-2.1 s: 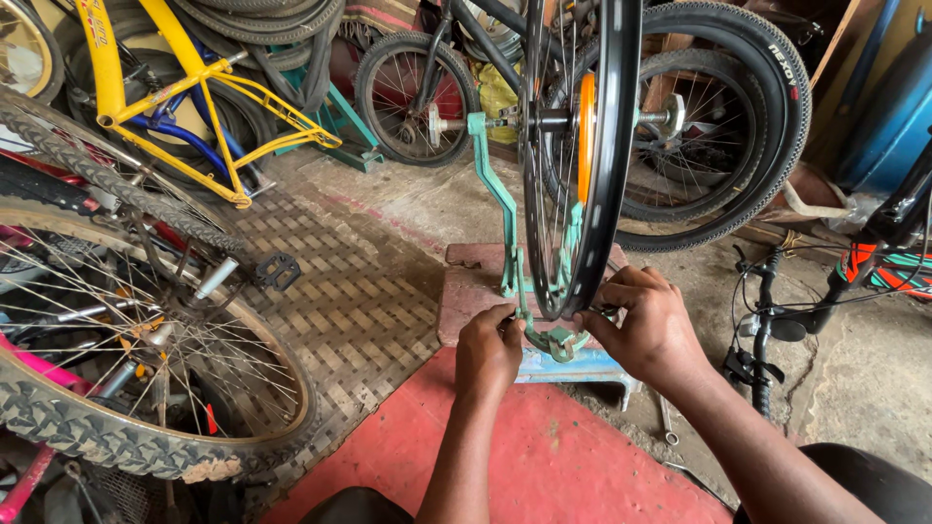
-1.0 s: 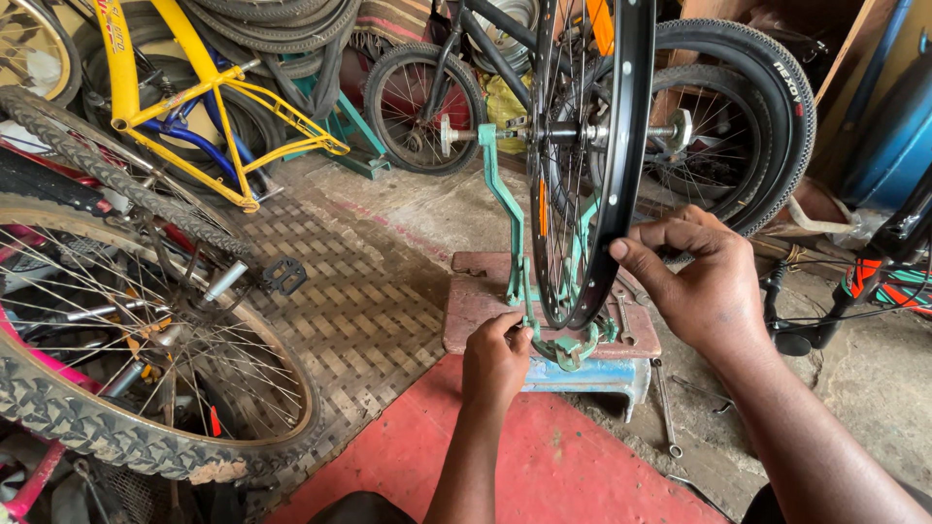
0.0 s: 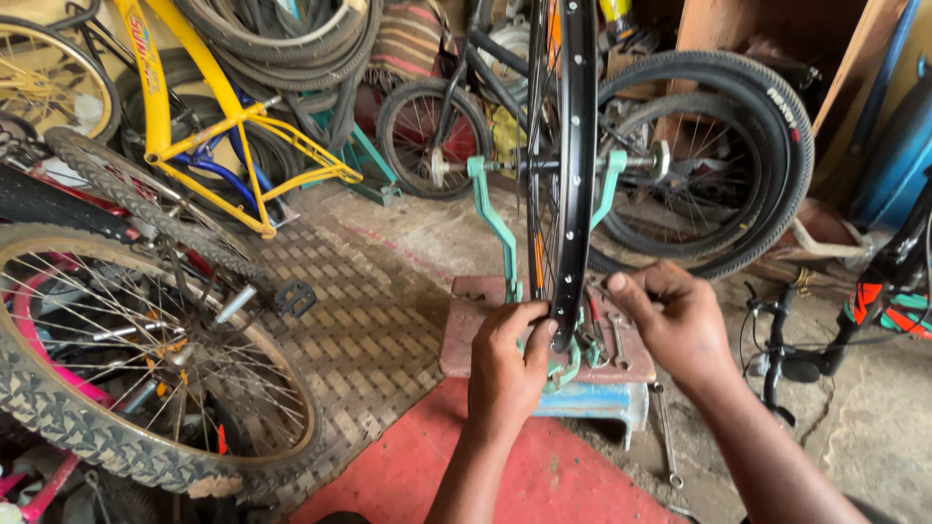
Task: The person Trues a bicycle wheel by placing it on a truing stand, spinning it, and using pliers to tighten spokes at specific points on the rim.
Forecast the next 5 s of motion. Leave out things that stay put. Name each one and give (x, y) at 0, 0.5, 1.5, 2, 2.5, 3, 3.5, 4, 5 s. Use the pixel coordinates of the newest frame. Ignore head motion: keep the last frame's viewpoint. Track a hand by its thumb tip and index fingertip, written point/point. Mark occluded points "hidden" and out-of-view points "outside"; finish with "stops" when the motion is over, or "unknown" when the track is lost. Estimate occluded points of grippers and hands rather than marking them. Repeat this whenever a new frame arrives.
black tireless bicycle wheel with orange reflectors: (559, 164) (557, 168) (545, 176) (546, 183) (544, 192) (549, 195) (550, 195) (550, 194) (549, 173)
left hand: (550, 323)/(546, 309) (551, 329)/(545, 321) (544, 339)/(538, 326) (542, 364)/(540, 352) (548, 339)/(538, 328) (552, 346)/(545, 337) (544, 355)/(542, 354) (544, 364)/(543, 362) (545, 340)/(536, 331)
right hand: (611, 286)/(620, 301) (605, 308)/(606, 312) (579, 315)/(582, 330) (580, 319)/(582, 335) (577, 316)/(577, 330) (583, 315)/(584, 327) (584, 313)/(586, 328) stops

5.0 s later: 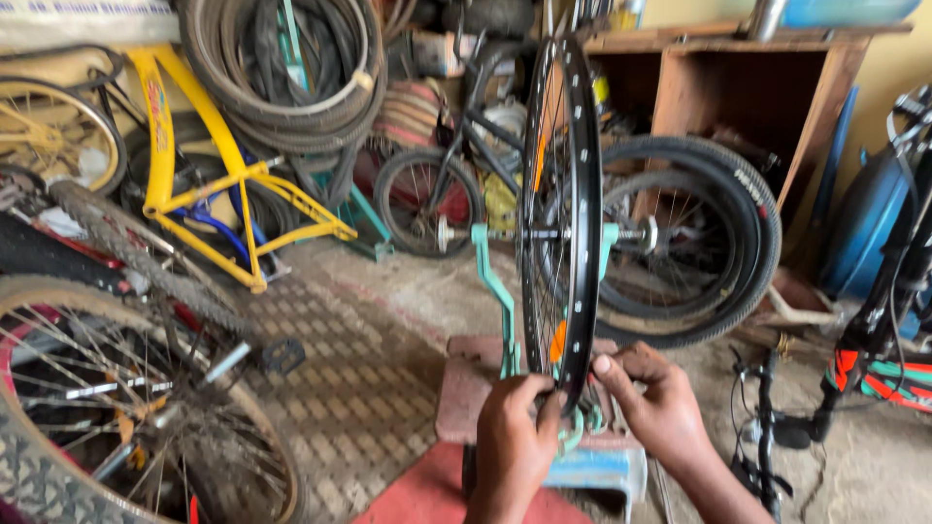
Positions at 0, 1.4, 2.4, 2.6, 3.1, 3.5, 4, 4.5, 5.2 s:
left hand: (559, 397)/(550, 387) (527, 417)/(536, 398) stops
right hand: (600, 367)/(604, 384) (577, 397)/(589, 381) (574, 413)/(580, 390) (574, 411)/(587, 390) (581, 377)/(594, 373) (576, 418)/(580, 396) (576, 393)/(592, 383) (572, 413)/(584, 392) (580, 385)/(592, 383)

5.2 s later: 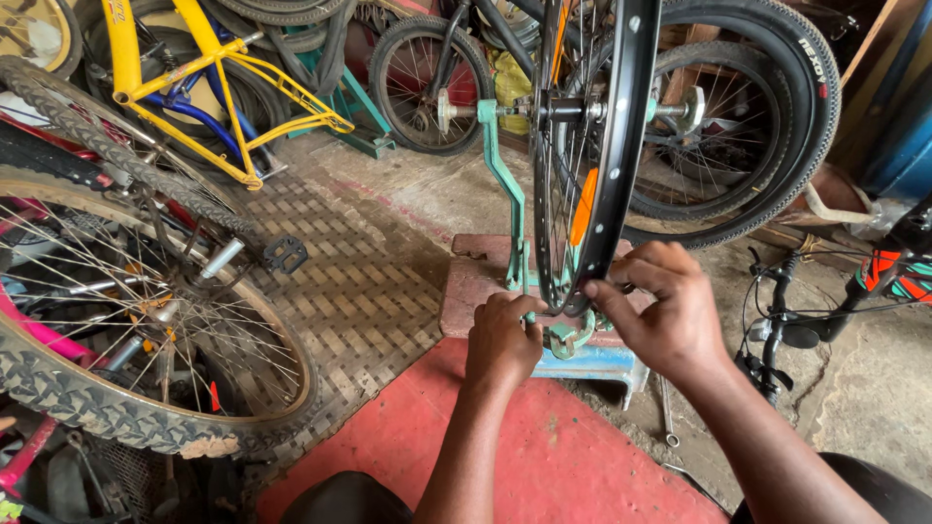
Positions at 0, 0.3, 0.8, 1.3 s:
right hand: (590, 291)/(603, 289) (579, 322)/(592, 302) (580, 306)/(596, 288) (585, 296)/(603, 274)

